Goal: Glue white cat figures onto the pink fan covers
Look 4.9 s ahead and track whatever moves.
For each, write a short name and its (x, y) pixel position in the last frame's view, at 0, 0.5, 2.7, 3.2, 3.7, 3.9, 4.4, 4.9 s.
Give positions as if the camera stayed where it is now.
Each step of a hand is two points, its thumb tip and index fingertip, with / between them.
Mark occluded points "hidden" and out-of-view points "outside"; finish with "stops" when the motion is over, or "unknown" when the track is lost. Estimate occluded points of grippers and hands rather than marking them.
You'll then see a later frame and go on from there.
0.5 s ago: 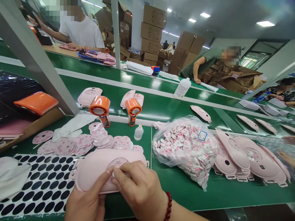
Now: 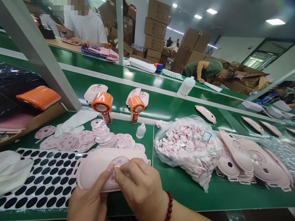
pink fan cover: (112, 169) (113, 168) (180, 106) stops
pink fan cover: (94, 93) (94, 93) hidden (100, 179) (91, 180) (91, 177) (93, 174) (94, 175)
small clear glue bottle: (141, 131) (141, 131) (141, 131) (141, 131) (141, 131) (140, 132) (144, 174) (139, 176)
left hand: (118, 167)/(107, 158) (115, 162)/(104, 151) unknown
right hand: (119, 175)/(113, 171) (123, 164)/(127, 148) (180, 107)/(158, 97) (138, 173)/(129, 160) (137, 139)/(145, 127) (138, 137)/(141, 128) (136, 185)/(139, 167) (132, 181)/(132, 170)

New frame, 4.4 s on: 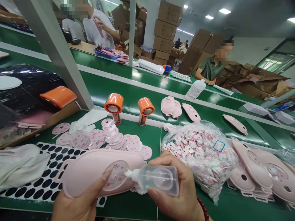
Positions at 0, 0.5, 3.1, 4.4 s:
pink fan cover: (104, 173) (104, 174) (128, 163) (123, 168)
small clear glue bottle: (156, 179) (151, 182) (148, 129) (148, 129)
white cat figure: hidden hidden (146, 164) (130, 171)
left hand: (111, 169)/(95, 154) (111, 169)/(96, 155) (132, 160)/(123, 151) (132, 164)/(119, 153)
right hand: (148, 190)/(151, 172) (144, 186)/(144, 174) (150, 160)/(149, 164) (134, 181)/(130, 171)

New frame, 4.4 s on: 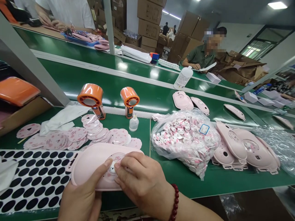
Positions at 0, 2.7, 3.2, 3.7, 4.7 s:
pink fan cover: (107, 166) (169, 101) stops
pink fan cover: (231, 141) (179, 149) (142, 159) (98, 171) hidden
small clear glue bottle: (134, 124) (134, 124) (134, 124) (134, 124) (134, 135)
right hand: (118, 177)/(113, 168) (200, 130)/(200, 113) (132, 157)/(142, 132) (107, 168)/(112, 154) (133, 142)/(133, 129)

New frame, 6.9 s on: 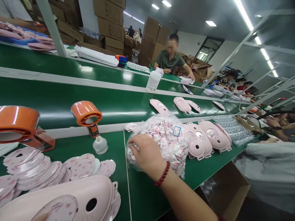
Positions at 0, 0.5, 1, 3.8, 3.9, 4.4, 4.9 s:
pink fan cover: (195, 143) (195, 143) (195, 143) (191, 136) (188, 136) (197, 131) outside
white cat figure: hidden hidden (101, 194) (138, 99) (138, 99) (138, 99) hidden
right hand: (126, 148)/(125, 145) (138, 151)/(138, 155) (110, 185)/(101, 186) (188, 125)/(190, 117) (187, 138)/(193, 125) (197, 143)/(213, 127) outside/(108, 191)

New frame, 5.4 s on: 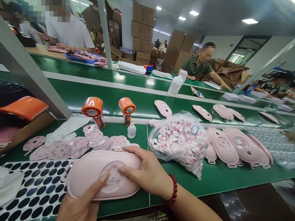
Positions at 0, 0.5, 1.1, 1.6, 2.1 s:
pink fan cover: (105, 175) (108, 172) (111, 173) (110, 172) (100, 165)
left hand: (111, 172)/(96, 155) (111, 167)/(100, 153) (114, 167)/(102, 152) (114, 166)/(103, 151) (104, 158)/(90, 151)
right hand: (116, 173)/(121, 150) (122, 160)/(118, 159) (118, 166)/(117, 158) (120, 167)/(120, 156) (129, 136)/(133, 129)

